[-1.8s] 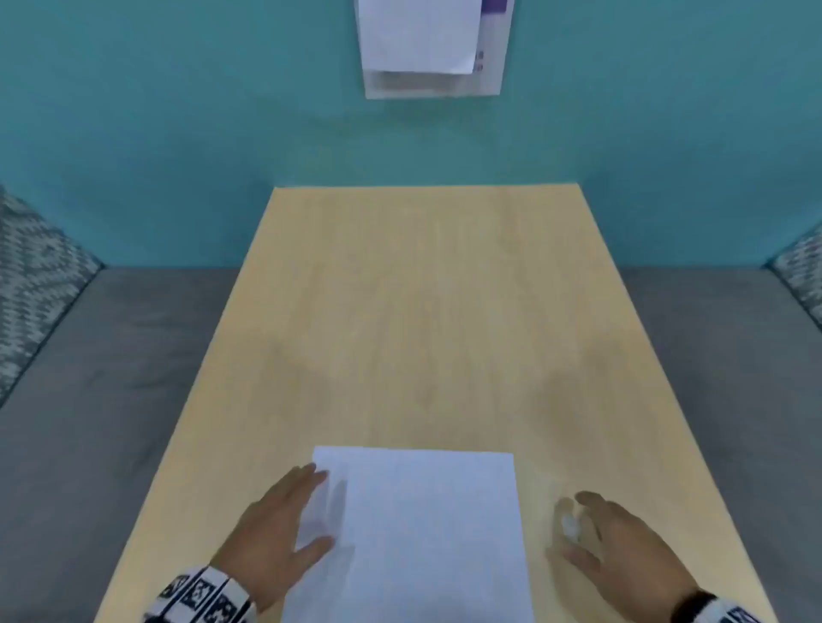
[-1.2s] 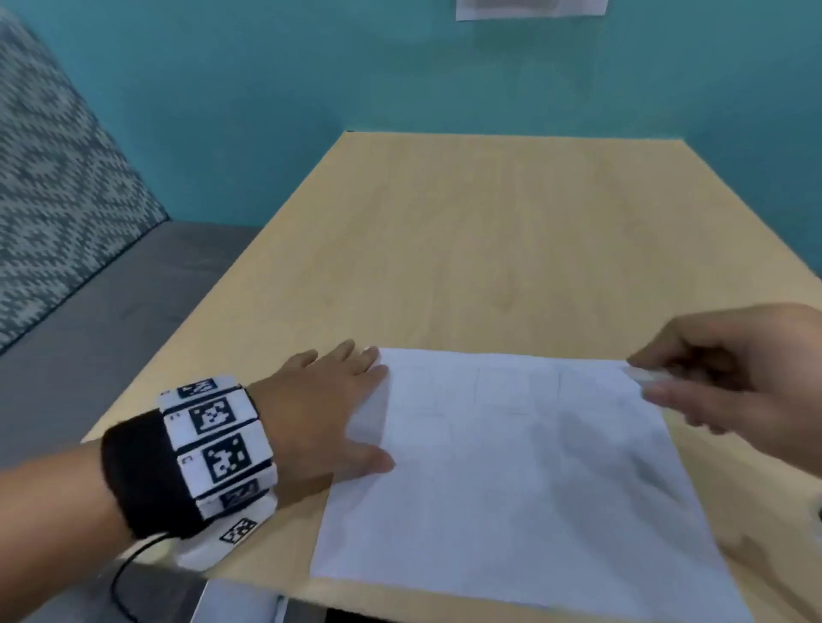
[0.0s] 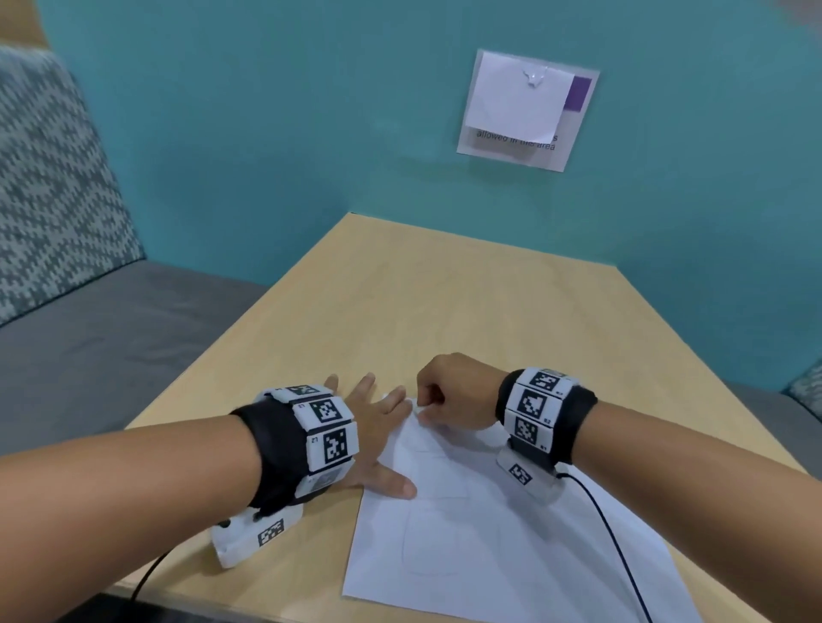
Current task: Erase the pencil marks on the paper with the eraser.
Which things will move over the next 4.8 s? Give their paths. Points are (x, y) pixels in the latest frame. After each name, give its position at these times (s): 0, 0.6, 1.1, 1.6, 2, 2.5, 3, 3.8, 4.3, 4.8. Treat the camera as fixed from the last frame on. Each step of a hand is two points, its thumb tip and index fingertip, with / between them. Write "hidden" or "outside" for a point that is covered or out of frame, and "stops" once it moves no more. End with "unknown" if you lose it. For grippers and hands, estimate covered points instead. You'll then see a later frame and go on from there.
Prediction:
left hand: (413, 490)/(410, 397) (411, 491)/(411, 401) (411, 491)/(410, 401) (409, 493)/(410, 404) (409, 490)/(407, 399) (423, 491)/(428, 400) (422, 498)/(425, 408) stops
right hand: (422, 413)/(431, 413) (423, 429)/(434, 430) (424, 423)/(431, 425) (424, 421)/(439, 421) (432, 430)/(444, 429) (443, 414)/(451, 415) (434, 442)/(442, 446) (437, 451)/(443, 451) (442, 448)/(448, 450) (452, 425)/(460, 424)

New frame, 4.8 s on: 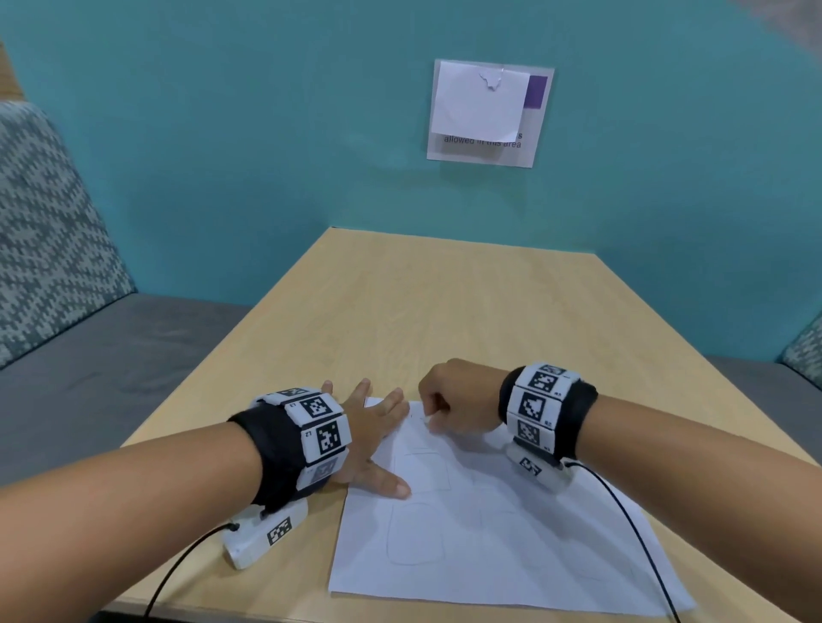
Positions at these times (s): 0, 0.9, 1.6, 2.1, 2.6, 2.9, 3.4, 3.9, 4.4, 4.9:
small white eraser: hidden (419, 454) (436, 432) (437, 433) (434, 436) (403, 477) (413, 464) (422, 451) (430, 453) (436, 447)
white sheet of paper with pencil marks: (491, 498) (491, 498) (491, 498) (491, 498) (498, 487) stops
left hand: (405, 494)/(405, 404) (404, 493)/(403, 401) (406, 494)/(403, 402) (408, 492)/(403, 402) (396, 514)/(396, 414) (388, 526)/(402, 415) stops
right hand: (432, 420)/(441, 419) (429, 448)/(442, 444) (436, 434)/(439, 432) (441, 435)/(449, 435) (440, 432)/(454, 429) (410, 469)/(419, 468) (412, 462)/(423, 459) (427, 451)/(443, 446) (438, 450)/(450, 451) (428, 477)/(437, 481)

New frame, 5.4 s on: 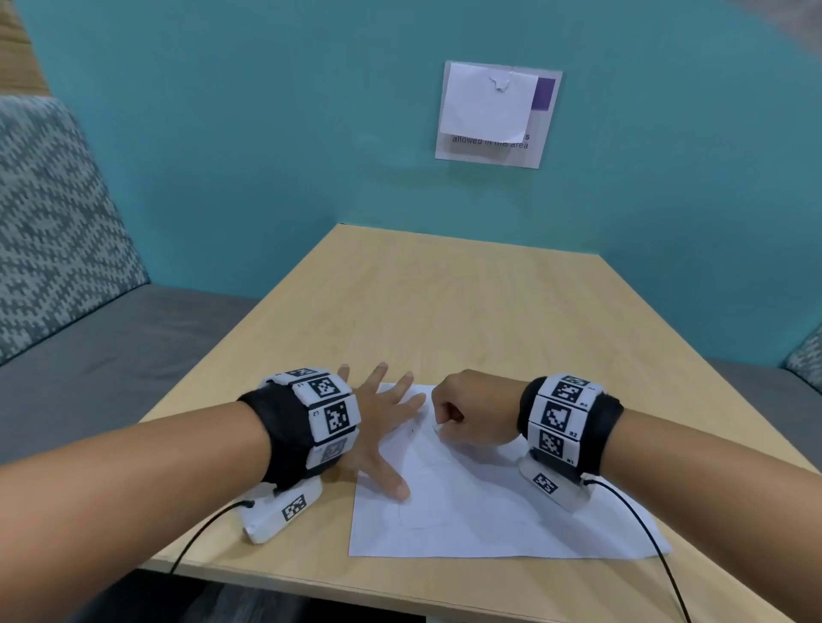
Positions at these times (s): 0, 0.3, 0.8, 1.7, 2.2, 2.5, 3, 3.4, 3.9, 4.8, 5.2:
small white eraser: (441, 426) hidden hidden (438, 444) (451, 425) (454, 429) (448, 444) (454, 443) (457, 439) (461, 437) (466, 433)
left hand: (404, 497)/(421, 393) (416, 499)/(436, 406) (416, 502)/(438, 407) (416, 503)/(438, 405) (415, 504)/(433, 401) (414, 503)/(430, 403) (414, 505)/(432, 403) (413, 503)/(430, 402) (414, 504)/(429, 403) (418, 500)/(431, 401) (400, 531)/(417, 426)
right hand: (450, 425)/(463, 420) (436, 458)/(448, 467) (443, 437)/(449, 440) (445, 442)/(457, 447) (457, 425)/(466, 427) (456, 430)/(468, 430) (451, 445)/(458, 445) (456, 447)/(460, 442) (462, 442)/(469, 440) (466, 431)/(470, 437) (467, 436)/(471, 437)

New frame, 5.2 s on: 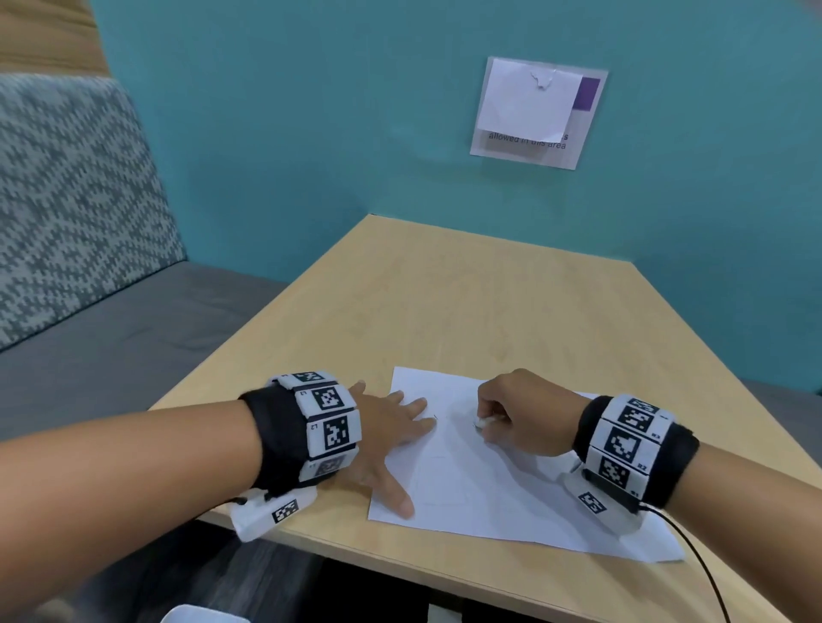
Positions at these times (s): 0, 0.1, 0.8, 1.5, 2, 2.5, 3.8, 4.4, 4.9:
small white eraser: (483, 423) (474, 428) (426, 476) (443, 455) (451, 467) (469, 442) (466, 459) (459, 463) (477, 445)
white sheet of paper with pencil marks: (512, 453) (513, 452) (509, 437) stops
left hand: (414, 506)/(435, 411) (410, 509)/(434, 412) (418, 506)/(447, 421) (419, 505)/(445, 411) (419, 506)/(439, 405) (418, 508)/(446, 405) (430, 508)/(469, 412) (431, 509)/(472, 416) (429, 506)/(463, 408)
right hand: (484, 425)/(488, 426) (478, 428)/(479, 429) (432, 472)/(428, 470) (446, 459)/(447, 458) (451, 469)/(457, 468) (468, 445)/(469, 439) (468, 464)/(466, 461) (464, 460)/(465, 456) (479, 449)/(480, 444)

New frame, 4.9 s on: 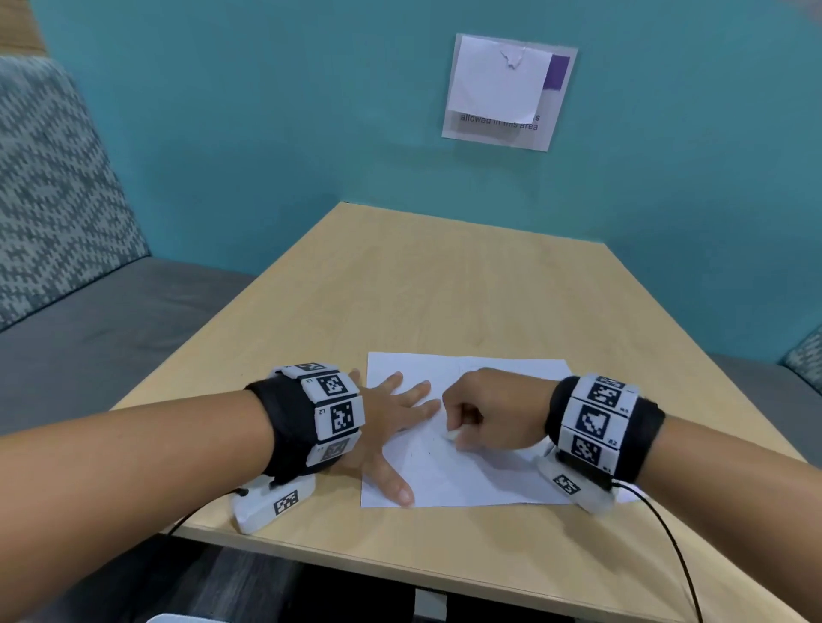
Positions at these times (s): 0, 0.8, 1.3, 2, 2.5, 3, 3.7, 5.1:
small white eraser: (453, 435) (455, 453) (455, 470) (463, 471) (467, 450) (513, 406) (458, 400) (454, 414)
white sheet of paper with pencil marks: (484, 423) (484, 423) (484, 423) (484, 423) (484, 423) (477, 472) (470, 486) (467, 478)
left hand: (406, 500)/(439, 398) (419, 506)/(457, 418) (417, 507)/(456, 412) (417, 507)/(453, 407) (416, 509)/(454, 411) (395, 549)/(440, 441) (437, 465)/(448, 384) (435, 468)/(445, 383)
right hand: (456, 439)/(457, 434) (460, 455)/(458, 456) (462, 468)/(459, 467) (466, 469)/(467, 467) (472, 453)/(474, 448) (514, 407)/(518, 407) (463, 405)/(468, 405) (455, 420)/(456, 413)

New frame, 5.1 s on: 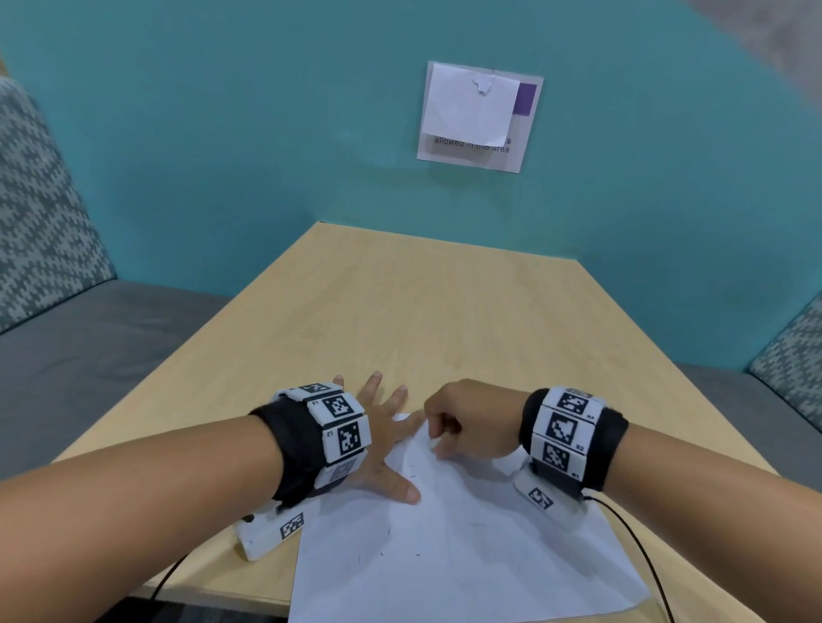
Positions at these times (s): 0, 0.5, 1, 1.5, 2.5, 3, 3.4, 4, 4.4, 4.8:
small white eraser: (434, 442) (453, 422) (441, 450) (440, 460) (458, 434) (448, 449) (460, 438) (462, 443) (476, 420) (458, 457)
left hand: (416, 499)/(425, 408) (413, 500)/(424, 407) (428, 496)/(447, 415) (427, 493)/(449, 408) (442, 491)/(460, 412) (439, 490)/(458, 412) (440, 491)/(461, 409) (440, 491)/(459, 406) (440, 491)/(454, 404) (450, 490)/(467, 416)
right hand: (435, 447)/(437, 440) (454, 424)/(458, 417) (444, 453)/(446, 446) (442, 462)/(446, 456) (461, 438)/(465, 434) (452, 453)/(455, 450) (460, 445)/(463, 437) (466, 445)/(466, 440) (477, 426)/(480, 419) (463, 462)/(466, 454)

